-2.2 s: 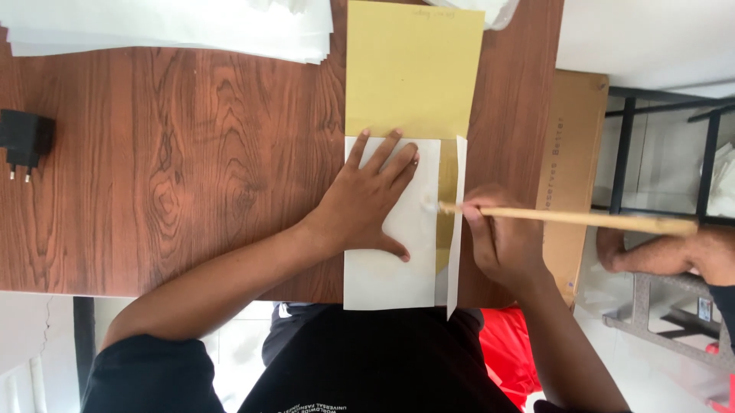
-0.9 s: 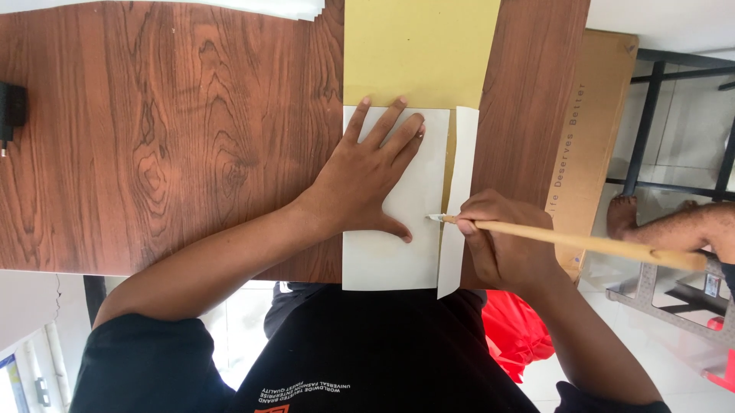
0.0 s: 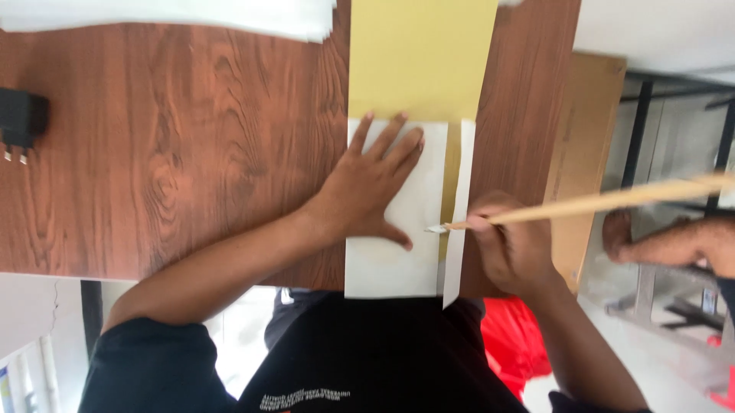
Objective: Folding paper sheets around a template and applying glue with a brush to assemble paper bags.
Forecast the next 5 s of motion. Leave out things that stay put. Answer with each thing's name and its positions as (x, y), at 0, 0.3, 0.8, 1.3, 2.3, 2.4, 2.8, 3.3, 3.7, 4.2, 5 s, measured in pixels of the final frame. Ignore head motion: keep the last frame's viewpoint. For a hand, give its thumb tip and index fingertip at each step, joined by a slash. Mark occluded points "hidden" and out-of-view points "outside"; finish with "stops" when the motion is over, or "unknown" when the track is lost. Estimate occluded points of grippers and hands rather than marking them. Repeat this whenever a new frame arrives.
long wooden glue brush: (580, 205) (699, 62) outside outside outside outside (511, 239) (555, 327) (541, 348) (533, 330) (563, 281)
left hand: (408, 251)/(421, 145) (409, 253)/(412, 144) (404, 235)/(415, 151) (404, 234)/(415, 152) (401, 245)/(414, 152) (400, 249)/(415, 152) (399, 256)/(421, 143) (404, 254)/(423, 140) (405, 255)/(423, 139) (405, 256)/(423, 140) (410, 260)/(426, 138)
right hand: (470, 212)/(469, 218) (684, 45)/(671, 68) outside outside outside outside (525, 241)/(506, 236) (520, 298)/(504, 293) (491, 310)/(480, 310) (491, 288)/(482, 288) (484, 268)/(475, 277)

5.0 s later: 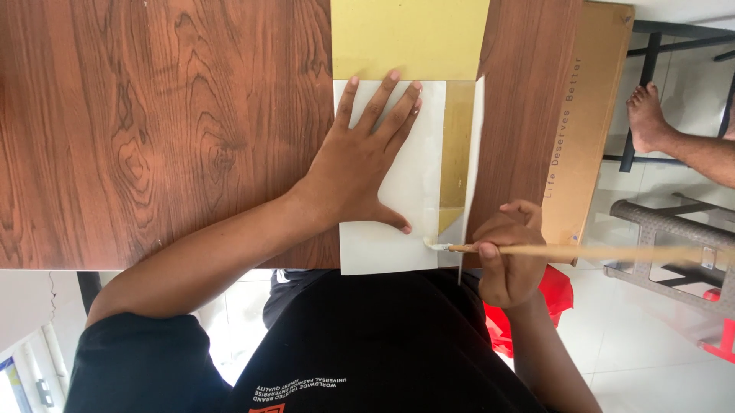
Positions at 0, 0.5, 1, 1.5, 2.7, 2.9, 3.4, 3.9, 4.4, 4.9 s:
long wooden glue brush: (574, 250) (533, 186) (514, 323) (563, 322) (535, 323) (557, 320) (553, 344) (608, 218) (561, 223) (554, 160)
left hand: (408, 233)/(421, 99) (412, 233)/(420, 98) (411, 234)/(420, 99) (411, 235)/(421, 100) (411, 235)/(420, 99) (412, 235)/(421, 99) (410, 235)/(419, 100) (403, 202)/(416, 108) stops
right hand: (487, 240)/(478, 249) (460, 217)/(455, 231) (463, 276)/(464, 281) (475, 270)/(469, 274) (459, 275)/(459, 284) (466, 281)/(468, 288) (474, 295)/(472, 301) (480, 152)/(473, 155) (475, 160)/(472, 167) (469, 129)/(462, 145)

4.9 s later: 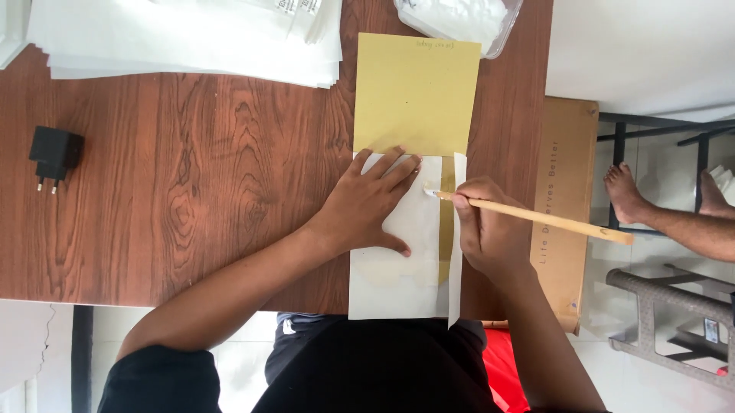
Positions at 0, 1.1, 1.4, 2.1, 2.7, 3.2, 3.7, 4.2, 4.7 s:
long wooden glue brush: (528, 215) (549, 219) (547, 184) (591, 8) outside (524, 7) hidden hidden hidden
right hand: (463, 192)/(458, 204) (466, 205)/(461, 213) (471, 169)/(465, 174) outside outside (532, 96)/(556, 82) (431, 336)/(470, 289) (444, 308)/(441, 315) (443, 307)/(437, 312)

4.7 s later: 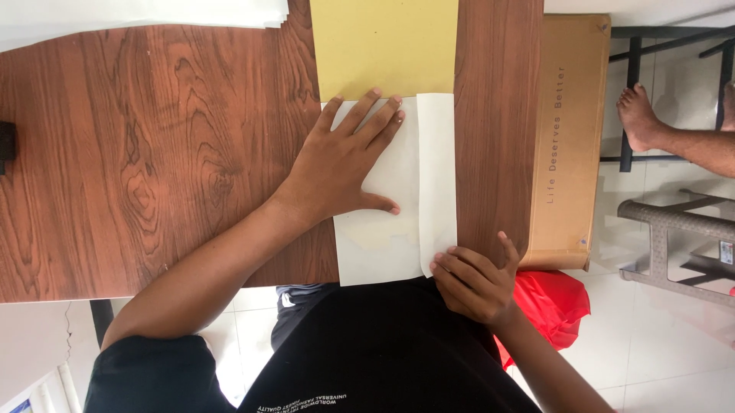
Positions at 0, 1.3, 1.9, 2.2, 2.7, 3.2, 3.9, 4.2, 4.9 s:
right hand: (436, 265)/(430, 270) (435, 286)/(431, 272) (433, 278)/(430, 244) (431, 275)/(426, 242) (429, 261)/(424, 225) (428, 255)/(421, 216) (427, 244)/(416, 197) (426, 231)/(416, 185) (423, 179)/(413, 127)

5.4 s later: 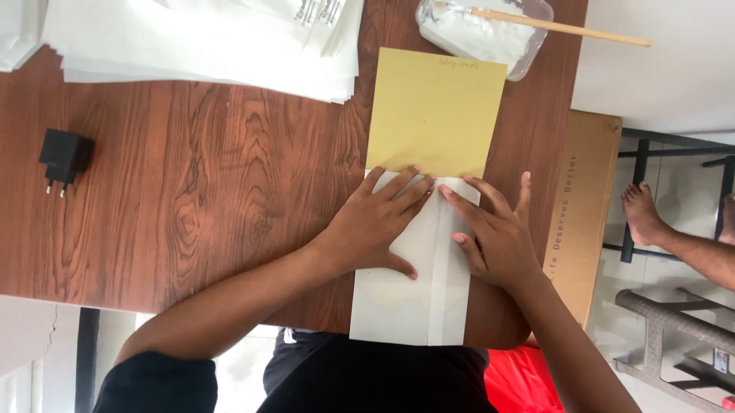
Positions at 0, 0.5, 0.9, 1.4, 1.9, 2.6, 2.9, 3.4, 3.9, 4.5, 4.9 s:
white folded paper sheet: (415, 258) (416, 257) (419, 259) (422, 269) (421, 271) (423, 274) (430, 274) (427, 257) (423, 249) (418, 239) (422, 236)
yellow cardboard template: (434, 115) (434, 115) (434, 115) (438, 120) (443, 134) (442, 133) (443, 134) (441, 119) (436, 114) (429, 105) (427, 103)
left hand: (414, 279)/(428, 194) (412, 278)/(429, 193) (413, 281)/(429, 196) (426, 300)/(431, 225) (393, 352)/(393, 317) (379, 309)/(403, 291) (387, 305)/(427, 287) (401, 292)/(431, 257) (406, 296)/(415, 262) (418, 251)/(420, 246) (428, 246)/(423, 246)
right hand: (450, 236)/(444, 188) (463, 219)/(459, 184) (455, 221)/(451, 185) (489, 265)/(489, 229) (437, 354)/(454, 324) (450, 338)/(447, 318) (450, 328)/(446, 317) (451, 302)/(460, 291) (452, 285)/(454, 270) (427, 260)/(436, 251) (444, 255)/(438, 265)

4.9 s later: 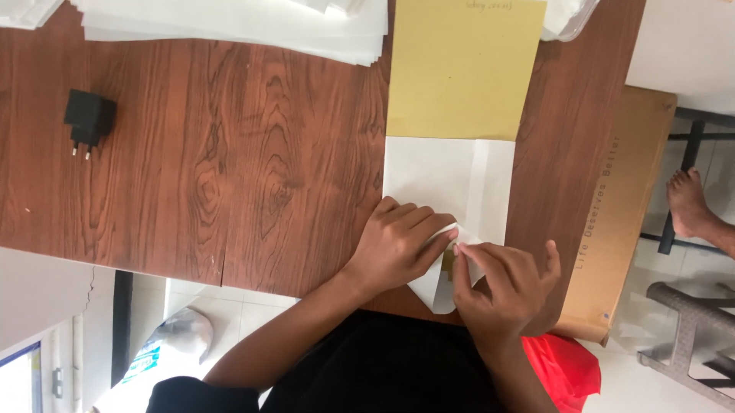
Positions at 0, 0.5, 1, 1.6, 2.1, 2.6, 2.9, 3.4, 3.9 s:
white folded paper sheet: (446, 216) (452, 214) (456, 208) (440, 240) stops
yellow cardboard template: (461, 69) (465, 65) (469, 61) (459, 99) (449, 103) (442, 105) (443, 105) (447, 102) (455, 103)
left hand: (452, 226)/(447, 226) (458, 224)/(450, 222) (458, 203)/(446, 210) (445, 236)/(429, 244) (424, 251)/(422, 253) (420, 240)/(415, 256) (432, 249)/(418, 241) (418, 251)/(413, 244) (418, 254)/(429, 229)
right hand: (468, 238)/(462, 248) (497, 255)/(494, 236) (473, 225)/(476, 221) (453, 253)/(462, 263) (452, 260)/(453, 252) (448, 242)/(457, 253) (446, 239)/(455, 247) (454, 227)/(463, 230) (453, 243)/(451, 240)

